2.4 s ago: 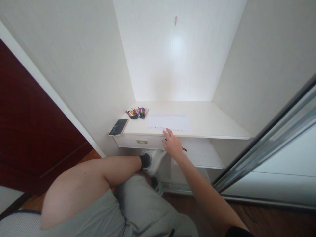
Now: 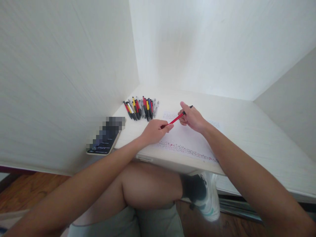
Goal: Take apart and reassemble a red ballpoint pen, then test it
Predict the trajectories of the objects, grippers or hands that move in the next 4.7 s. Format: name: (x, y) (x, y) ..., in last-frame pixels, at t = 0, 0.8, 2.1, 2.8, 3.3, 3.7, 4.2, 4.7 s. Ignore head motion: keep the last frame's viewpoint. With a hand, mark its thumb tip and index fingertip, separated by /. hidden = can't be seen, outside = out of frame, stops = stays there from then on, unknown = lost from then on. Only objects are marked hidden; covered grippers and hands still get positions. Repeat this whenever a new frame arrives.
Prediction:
red pen barrel: (176, 119) (174, 114) (169, 112) (169, 115) (168, 111) (169, 113) stops
black pen grip section: (189, 109) (187, 109) (181, 109) (180, 114) (182, 105) (180, 109) stops
black pen clicker with clip: (164, 126) (166, 119) (159, 116) stops
left hand: (173, 124)/(167, 133) (167, 119)/(167, 123) (160, 113)/(161, 118) (161, 115)/(162, 114) (160, 111)/(161, 117) (162, 117)/(161, 116) (160, 113)/(160, 117) (159, 112)/(160, 116)
right hand: (180, 101)/(186, 114) (178, 105)/(183, 117) (181, 109)/(183, 108) (180, 112)/(181, 115) (179, 110)/(179, 108) (180, 104)/(180, 110) (179, 114)/(180, 112) (179, 110)/(180, 109)

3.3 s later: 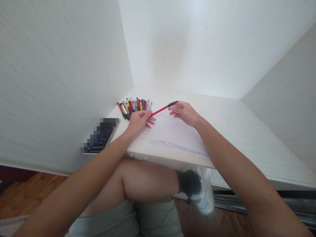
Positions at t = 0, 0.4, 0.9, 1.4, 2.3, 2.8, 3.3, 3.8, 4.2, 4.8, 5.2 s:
red pen barrel: (159, 111) (161, 112) (161, 114) (160, 114) (153, 111) (152, 115) stops
black pen grip section: (172, 104) (171, 109) (172, 110) (171, 111) (178, 107) (181, 106) (181, 104) (182, 106) (182, 106) (182, 105) (180, 108)
thin ink refill: hidden hidden hidden hidden (170, 110) (170, 110) (169, 110) (164, 115) stops
black pen clicker with clip: (150, 117) (151, 115) (151, 116) (150, 117) (143, 113) (145, 116) hidden hidden hidden hidden hidden
left hand: (152, 110)/(154, 116) (154, 116)/(153, 116) (152, 113)/(153, 116) (152, 112)/(152, 115) (147, 112)/(147, 112) (148, 115)/(147, 116) (149, 119)/(150, 120) (150, 119)/(150, 121) stops
right hand: (170, 109)/(170, 107) (171, 104)/(171, 110) (170, 113)/(171, 111) (170, 109)/(171, 108) (178, 108)/(179, 104) (179, 107)/(180, 104) (177, 106)/(179, 104) (178, 107)/(179, 106) (181, 109)/(179, 105) (181, 106)/(179, 102) (179, 109)/(178, 107)

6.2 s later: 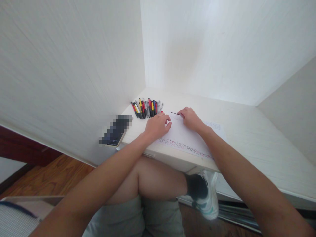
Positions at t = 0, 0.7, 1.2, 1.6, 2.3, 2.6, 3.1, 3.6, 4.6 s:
red pen barrel: (161, 113) (161, 113) (161, 113) (161, 113) (162, 116) (166, 109) (174, 112) (176, 114) (186, 112)
thin ink refill: (176, 113) (181, 112) (185, 108) (188, 107) (186, 107) (191, 105) (183, 109) hidden hidden
black pen clicker with clip: hidden hidden hidden (159, 122) (160, 118) (160, 116) (167, 114) (169, 118) (170, 117)
small metal spring: hidden (174, 117) (170, 117) (168, 122) (168, 122) (168, 122) hidden hidden hidden
left hand: (170, 123)/(169, 122) (173, 119)/(172, 121) (169, 119)/(167, 120) (154, 119)/(157, 118) (157, 122)/(158, 121) (161, 116)/(162, 117) (168, 115)/(172, 114) (168, 118)/(170, 119) (170, 119)/(171, 118)
right hand: (183, 115)/(177, 115) (176, 114)/(178, 116) (182, 109)/(184, 110) (184, 108)/(185, 109) (182, 108)/(180, 109) (185, 106)/(184, 107) (181, 108)/(180, 110) (179, 110)/(181, 113) (184, 106)/(186, 110)

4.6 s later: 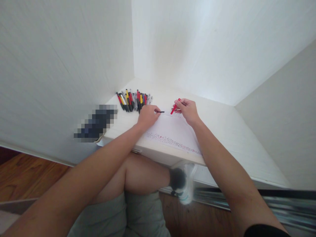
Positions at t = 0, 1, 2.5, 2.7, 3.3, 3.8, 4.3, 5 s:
thin ink refill: hidden hidden (185, 100) (181, 104) (182, 111) stops
left hand: (159, 113)/(160, 112) (156, 113)/(160, 112) (170, 127)/(167, 122) (170, 130)/(167, 122) stops
right hand: (174, 100)/(176, 105) (175, 108)/(174, 106) (180, 99)/(179, 102) (175, 106)/(175, 108) (175, 113)/(175, 115) stops

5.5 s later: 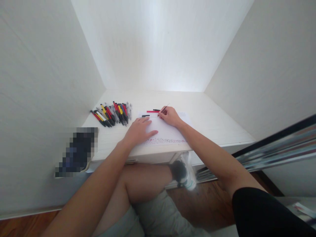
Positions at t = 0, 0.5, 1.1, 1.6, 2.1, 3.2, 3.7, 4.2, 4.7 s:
thin ink refill: (162, 111) (163, 111) (164, 109) (164, 108) (153, 126) (147, 128) stops
left hand: (157, 131)/(152, 123) (156, 131)/(152, 124) (156, 130)/(151, 124) (140, 124)/(142, 127) (148, 145)/(141, 138) (144, 141)/(139, 134) (144, 141)/(137, 136) stops
right hand: (159, 114)/(159, 115) (159, 113)/(159, 115) (160, 112)/(160, 114) (159, 111)/(159, 113) (148, 130)/(149, 132) (142, 132)/(143, 134) (142, 135)/(143, 135) stops

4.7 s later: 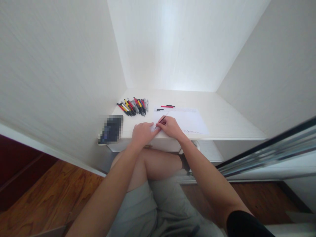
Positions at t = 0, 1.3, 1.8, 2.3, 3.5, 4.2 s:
thin ink refill: (162, 120) (175, 95) (172, 96) (171, 96) (168, 98) (170, 96)
small metal spring: hidden (157, 111) (157, 112) (158, 113) (160, 106) (164, 100)
left hand: (160, 128)/(153, 126) (152, 107)/(153, 107) (157, 109)/(156, 110) (156, 112)/(155, 114) (157, 107)/(157, 109) (146, 97)/(146, 101)
right hand: (157, 124)/(159, 124) (172, 94)/(169, 96) (168, 96)/(166, 98) (168, 96)/(167, 98) (164, 100)/(165, 102) (166, 97)/(167, 98)

